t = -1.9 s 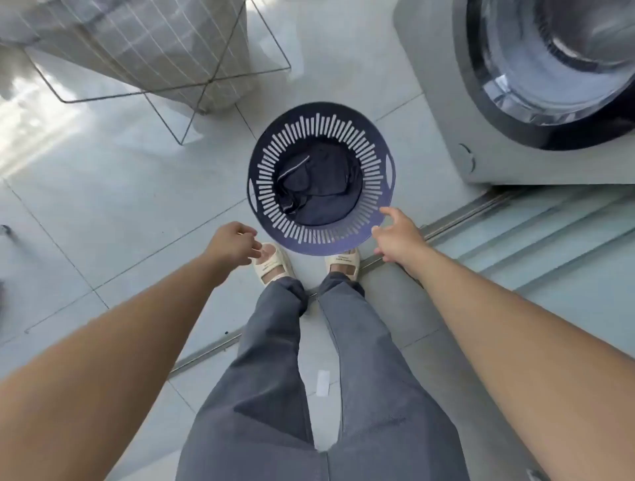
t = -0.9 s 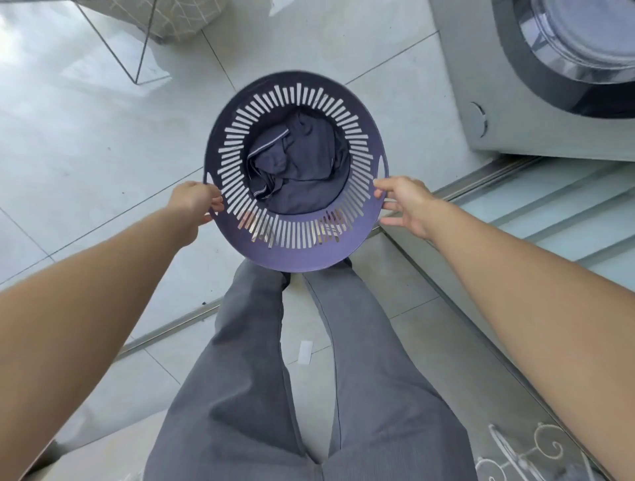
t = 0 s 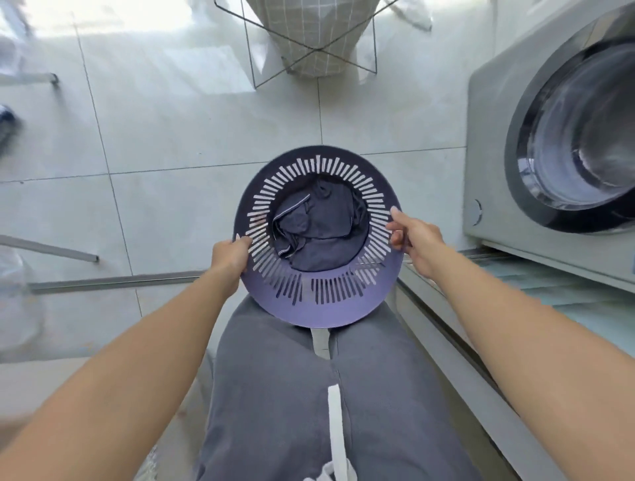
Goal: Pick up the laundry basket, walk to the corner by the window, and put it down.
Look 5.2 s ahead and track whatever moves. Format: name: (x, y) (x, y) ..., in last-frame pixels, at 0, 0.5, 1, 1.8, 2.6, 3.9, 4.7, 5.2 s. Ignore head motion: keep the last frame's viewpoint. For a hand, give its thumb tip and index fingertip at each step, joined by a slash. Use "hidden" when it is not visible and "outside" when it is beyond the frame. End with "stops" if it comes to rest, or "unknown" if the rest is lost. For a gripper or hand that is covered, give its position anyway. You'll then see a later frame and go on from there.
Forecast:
purple plastic laundry basket: (319, 236) (264, 208) (64, 120) hidden hidden hidden hidden hidden
left hand: (250, 243)/(252, 248) (186, 231)/(178, 240) outside unknown
right hand: (388, 213)/(388, 227) (340, 172)/(351, 202) (118, 9)/(161, 44) unknown

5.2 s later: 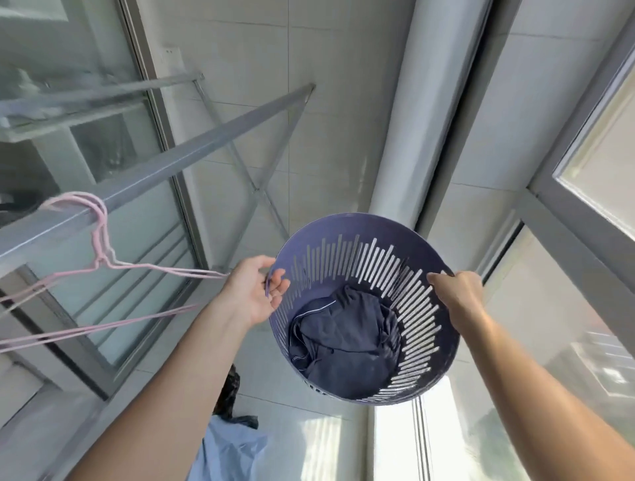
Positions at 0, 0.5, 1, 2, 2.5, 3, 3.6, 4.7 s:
purple plastic laundry basket: (363, 308) (374, 279) (361, 229) (281, 205) (284, 185) (306, 204) (328, 234) (311, 275)
gray curtain: (427, 109) (427, 109) (427, 109) (427, 109) (427, 109) (427, 109) (427, 109) (378, 246)
left hand: (277, 265)/(287, 272) (299, 240)/(307, 246) (299, 190)/(300, 193) (226, 192)/(226, 193) (240, 178)/(242, 177) (273, 200)/(272, 203) (286, 250)/(291, 245) (285, 281)/(287, 279)
right hand: (428, 277)/(435, 290) (430, 250)/(435, 264) (416, 203)/(418, 215) (316, 181)/(321, 188) (312, 167)/(314, 170) (332, 185)/(335, 191) (356, 217)/(359, 222) (350, 258)/(353, 254)

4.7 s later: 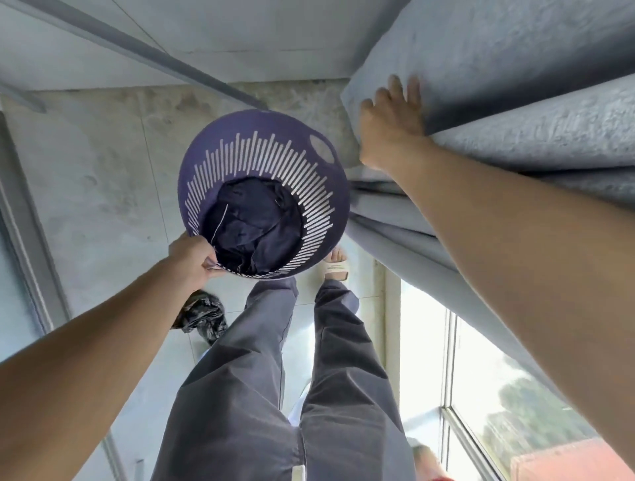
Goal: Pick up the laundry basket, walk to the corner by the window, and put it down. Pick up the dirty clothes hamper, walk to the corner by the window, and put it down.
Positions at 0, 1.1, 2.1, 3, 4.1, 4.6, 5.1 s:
purple plastic laundry basket: (264, 194) (331, 152) (370, 130) (363, 134) (356, 164) stops
gray curtain: (496, 159) (504, 292) (507, 269) (499, 279) (609, 354) outside outside
left hand: (212, 265)/(213, 245) (282, 235)/(287, 223) (348, 196)/(347, 186) (324, 196)/(329, 194) (329, 321)/(336, 314) (276, 428)/(283, 400) outside
right hand: (368, 143)/(372, 106) (390, 257)/(387, 249) (396, 244)/(392, 242) (396, 245)/(393, 239) (390, 321)/(389, 310) (366, 372)/(367, 355) outside

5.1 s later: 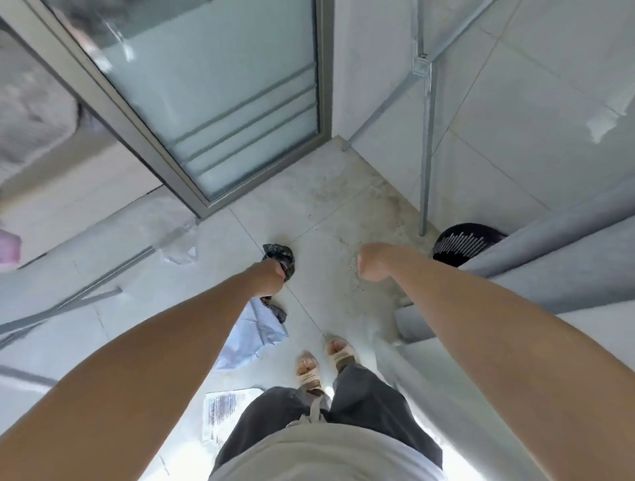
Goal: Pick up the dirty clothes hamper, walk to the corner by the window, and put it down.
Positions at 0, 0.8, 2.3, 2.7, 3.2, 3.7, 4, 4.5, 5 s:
left hand: (276, 281)/(285, 282) (96, 465)/(114, 444) outside outside outside outside outside outside outside
right hand: (371, 268)/(373, 273) (205, 314)/(206, 312) outside outside outside outside outside outside outside

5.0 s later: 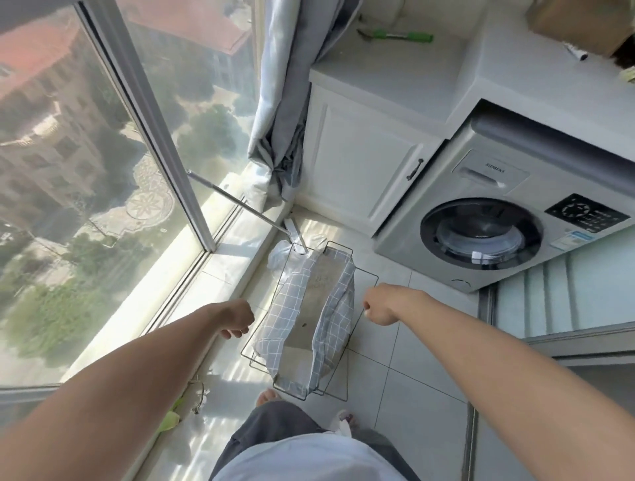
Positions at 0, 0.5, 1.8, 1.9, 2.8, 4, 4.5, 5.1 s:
gray checked wire-frame hamper: (308, 317) (308, 317) (306, 318) (304, 320) (319, 331) (213, 444) outside outside
left hand: (245, 316)/(249, 322) (242, 342)/(248, 347) (303, 383)/(285, 398) (306, 380)/(288, 396) (315, 375)/(312, 379) outside outside outside
right hand: (373, 309)/(380, 315) (340, 284)/(337, 285) (346, 267)/(346, 244) (344, 269)/(341, 248) (361, 276)/(367, 272) (221, 311)/(240, 308) (139, 419)/(170, 405) outside/(86, 469)

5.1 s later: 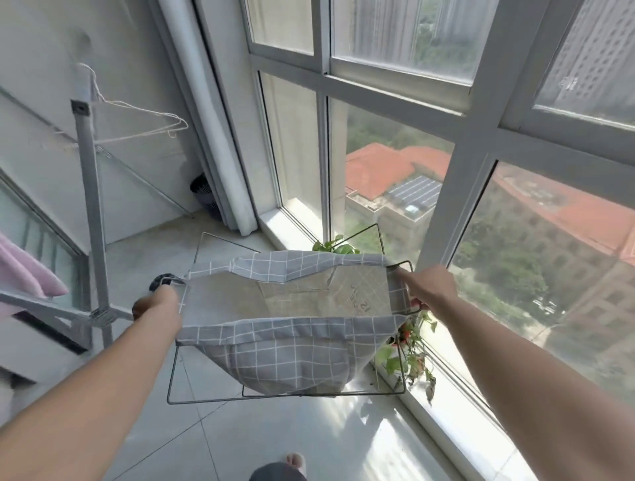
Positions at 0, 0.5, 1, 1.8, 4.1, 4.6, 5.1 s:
gray checked wire-frame hamper: (291, 317) (274, 285) (261, 213) (237, 184) (169, 155) (157, 150) (143, 157)
left hand: (161, 298)/(146, 308) (151, 261)/(141, 271) (164, 202)/(164, 204) (151, 190)/(154, 197) unknown
right hand: (391, 269)/(408, 293) (369, 242)/(381, 253) (347, 172)/(351, 185) (286, 127)/(291, 139) (176, 119)/(177, 124) (161, 119)/(161, 124) (136, 130)/(137, 134)

